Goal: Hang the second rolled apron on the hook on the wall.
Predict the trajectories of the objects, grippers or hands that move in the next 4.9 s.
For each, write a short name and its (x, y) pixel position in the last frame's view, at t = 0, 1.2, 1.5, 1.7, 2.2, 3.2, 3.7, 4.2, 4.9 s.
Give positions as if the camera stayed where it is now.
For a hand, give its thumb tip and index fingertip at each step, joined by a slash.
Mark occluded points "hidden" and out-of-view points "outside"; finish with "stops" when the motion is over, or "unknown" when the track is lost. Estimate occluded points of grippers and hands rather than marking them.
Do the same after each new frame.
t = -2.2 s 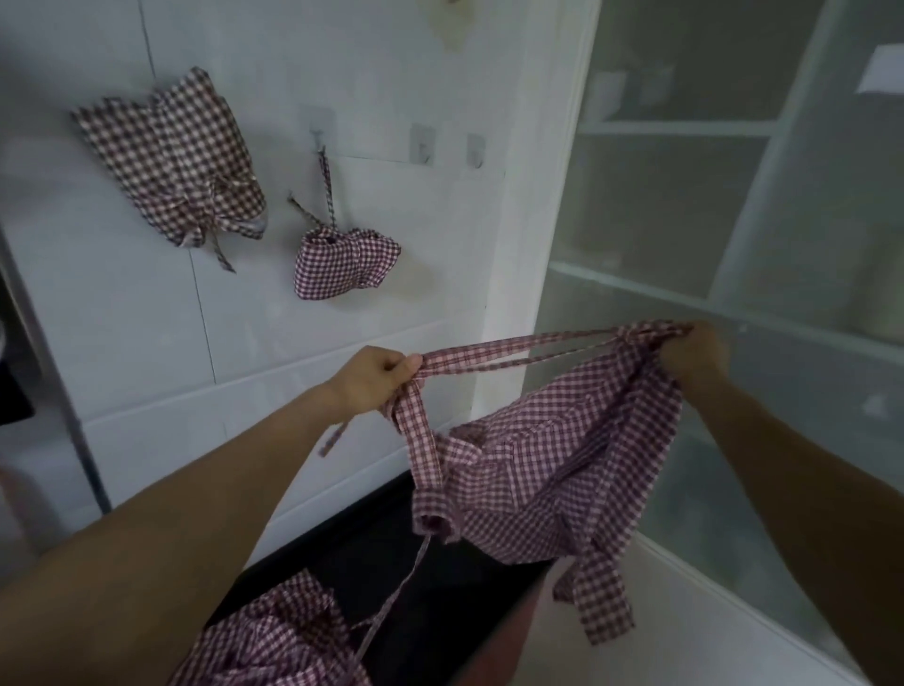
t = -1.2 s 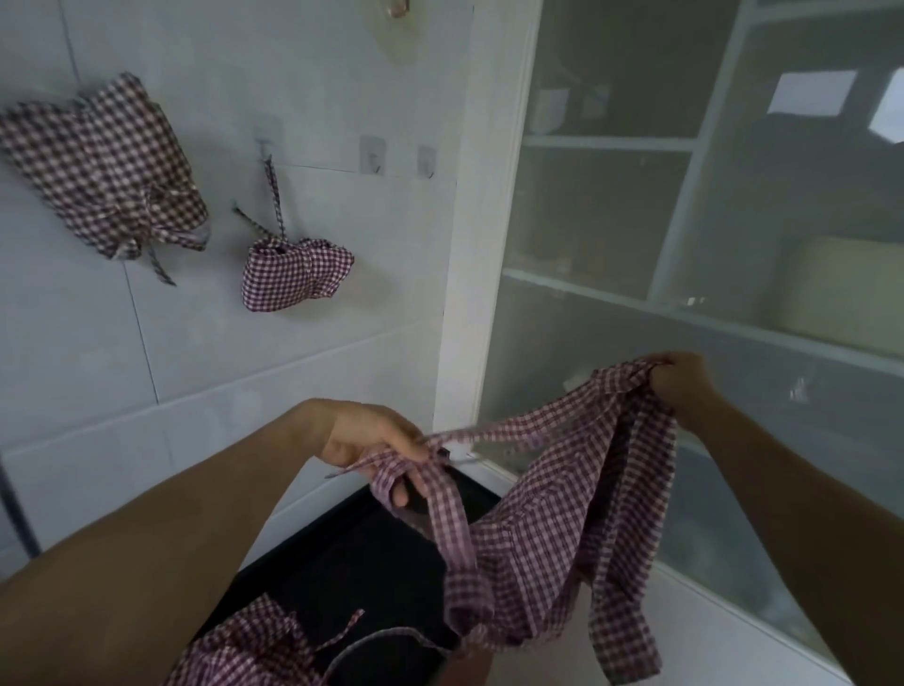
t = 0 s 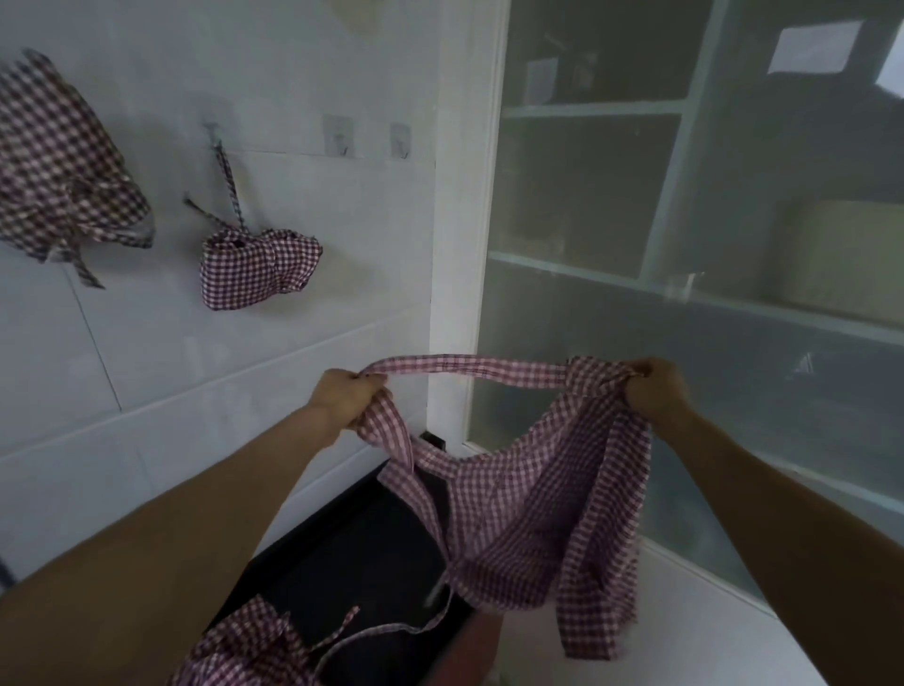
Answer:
red checked apron with white-trimmed pocket: (537, 509) (481, 537) (515, 540) (516, 553) (510, 570) (561, 572) (574, 604) (591, 575) (542, 538)
left hand: (387, 378)/(383, 393) (426, 308)/(423, 328) (444, 249)/(443, 271) (474, 234)/(497, 240) (468, 312)/(481, 316) (575, 428)/(565, 376) (501, 431)/(511, 436) (581, 488)/(551, 430) (553, 420)/(564, 429)
right hand: (634, 384)/(621, 374) (557, 376)/(567, 383) (608, 328)/(612, 322) (585, 348)/(588, 368) (623, 305)/(578, 350) (602, 304)/(566, 298) (659, 409)/(618, 378) (626, 316)/(592, 294) (645, 364)/(638, 344)

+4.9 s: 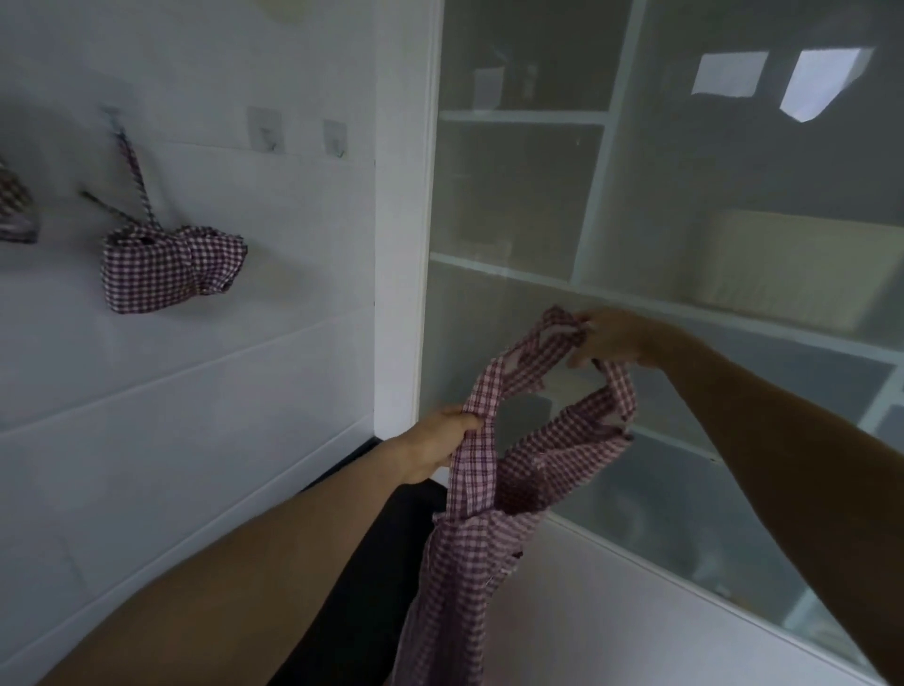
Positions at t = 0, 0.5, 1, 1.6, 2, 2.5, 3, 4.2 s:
red checked apron with white-trimmed pocket: (477, 537) (450, 548) (442, 535) (457, 548) (452, 550) (461, 536) (493, 532) (461, 581)
left hand: (487, 420)/(498, 428) (471, 396)/(468, 397) (440, 424)/(439, 422) (448, 414)/(455, 421) (462, 451)/(451, 443) (433, 448)/(391, 482) (418, 432)/(400, 417) (463, 474)/(468, 459)
right hand: (573, 362)/(567, 343) (470, 438)/(465, 412) (453, 360)/(450, 358) (435, 362)/(439, 362) (457, 354)/(459, 343) (479, 351)/(479, 338) (485, 358)/(482, 346) (454, 466)/(452, 444)

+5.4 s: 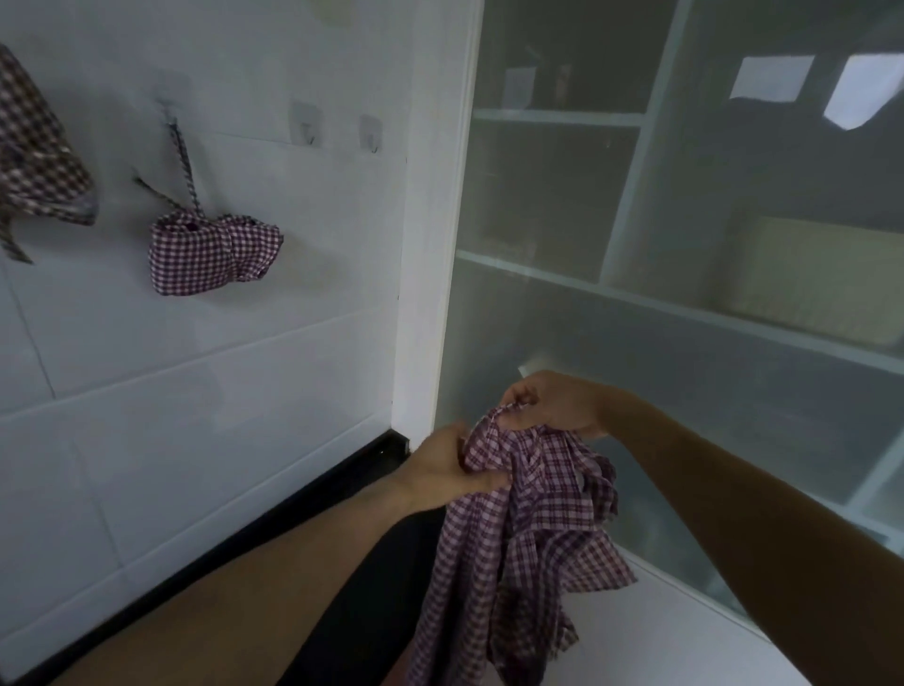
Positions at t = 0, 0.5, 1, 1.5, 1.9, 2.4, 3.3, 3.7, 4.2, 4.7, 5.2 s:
red checked apron with white-trimmed pocket: (508, 537) (507, 517) (507, 523) (461, 522) (483, 513) (519, 523) (471, 510) (430, 482) (437, 475) (453, 480) (450, 464)
left hand: (513, 480)/(497, 451) (446, 405)/(434, 390) (503, 444)/(505, 458) (442, 486)/(432, 479) (406, 445)/(384, 464) (468, 378)/(466, 398) (484, 457)/(476, 448) (408, 446)/(412, 426) (415, 419)/(411, 414) (411, 443)/(413, 415) (411, 412)/(409, 419)
right hand: (492, 424)/(494, 423) (511, 421)/(510, 419) (508, 403)/(506, 403) (528, 427)/(516, 411) (549, 401)/(510, 405) (547, 416)/(497, 401) (533, 387)/(528, 360) (559, 356)/(545, 340) (549, 325)/(546, 320) (542, 319)/(540, 315) (549, 307)/(547, 302)

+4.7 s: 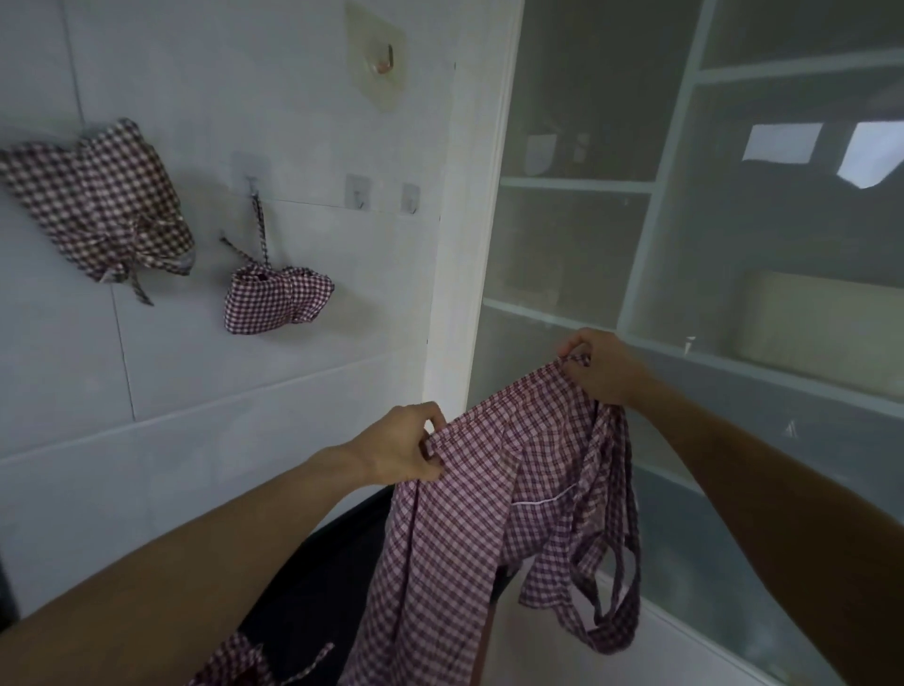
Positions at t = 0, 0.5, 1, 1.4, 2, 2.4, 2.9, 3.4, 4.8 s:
red checked apron with white-trimmed pocket: (480, 509) (478, 493) (485, 517) (467, 503) (470, 501) (488, 503) (475, 527) (450, 540) (439, 541)
left hand: (442, 472)/(444, 446) (443, 442)/(441, 450) (428, 471)/(417, 481) (435, 434)/(435, 430) (429, 456)/(437, 447) (465, 496)/(464, 500) (399, 530)/(371, 533) (336, 530)/(303, 527) (289, 510)/(256, 521)
right hand: (564, 361)/(562, 357) (570, 349)/(568, 345) (574, 368)/(575, 366) (590, 371)/(594, 366) (570, 359)/(572, 370) (576, 357)/(573, 367) (597, 388)/(593, 398) (583, 450)/(567, 448) (576, 446)/(562, 442)

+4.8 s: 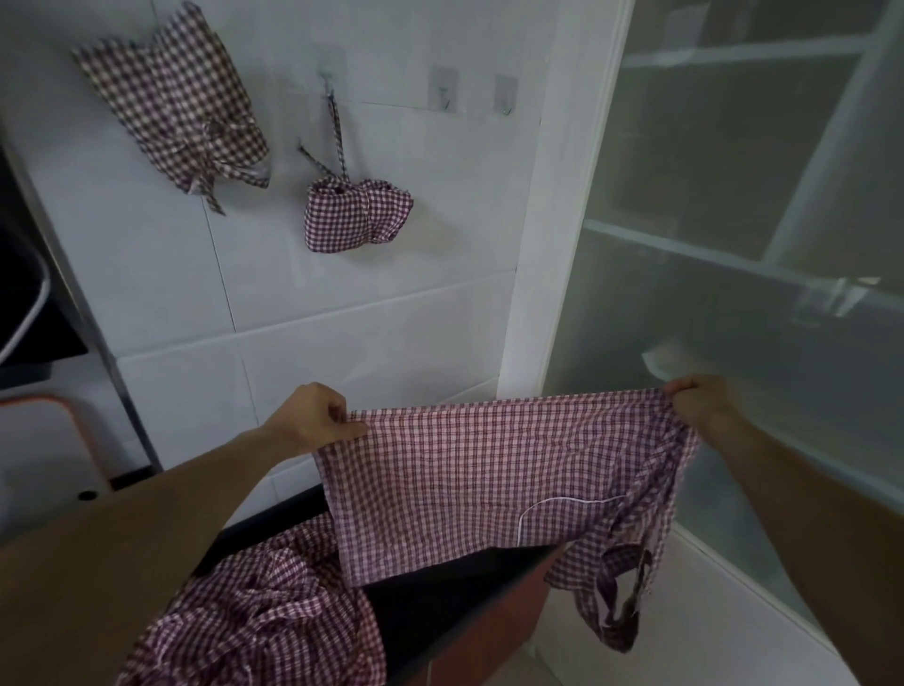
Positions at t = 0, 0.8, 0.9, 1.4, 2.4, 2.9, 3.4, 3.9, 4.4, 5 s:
red checked apron with white-trimmed pocket: (508, 478) (499, 454) (498, 453) (484, 442) (487, 452) (451, 501) (417, 527) (418, 450) (423, 587) (349, 573)
left hand: (365, 427)/(334, 433) (355, 427)/(320, 428) (350, 428)/(321, 430) (320, 396)/(324, 370) (310, 402)/(311, 392) unknown
right hand: (680, 399)/(662, 394) (651, 374)/(641, 370) (651, 374)/(640, 365) (636, 377)/(643, 373) (625, 372)/(634, 367) (590, 428)/(579, 415) (530, 415)/(536, 407) (536, 380)/(532, 373) (529, 438)/(527, 427) (442, 425)/(437, 425)

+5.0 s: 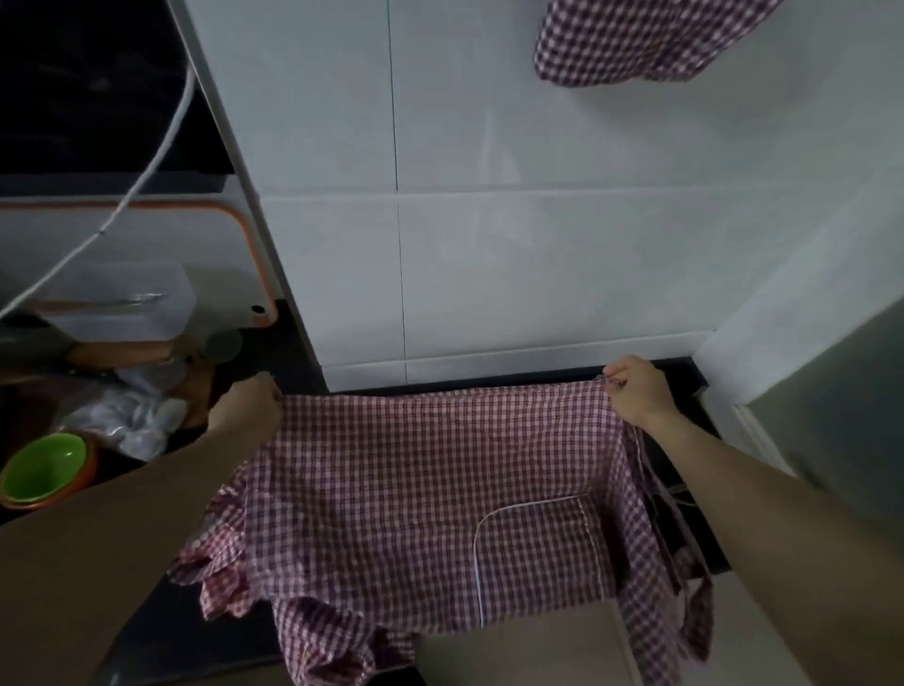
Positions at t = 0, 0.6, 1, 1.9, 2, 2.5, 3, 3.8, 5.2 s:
red checked apron with white-trimmed pocket: (452, 509) (473, 507) (485, 506) (524, 487) (523, 490) (524, 497) (537, 495) (546, 478) (549, 499)
left hand: (268, 403)/(268, 393) (498, 447)/(517, 415) (519, 479)/(526, 428) (548, 473)/(525, 420) (549, 471)/(526, 419) (549, 470)/(525, 418) (544, 463)/(523, 413) (604, 385)/(597, 391) (604, 393)/(599, 399)
right hand: (615, 385)/(608, 380) (565, 400)/(584, 386) (652, 489)/(645, 492) (703, 369)/(716, 346) (709, 397)/(718, 369) (701, 489)/(721, 492) (732, 450)/(732, 446) (591, 464)/(595, 453) (635, 507)/(629, 482)

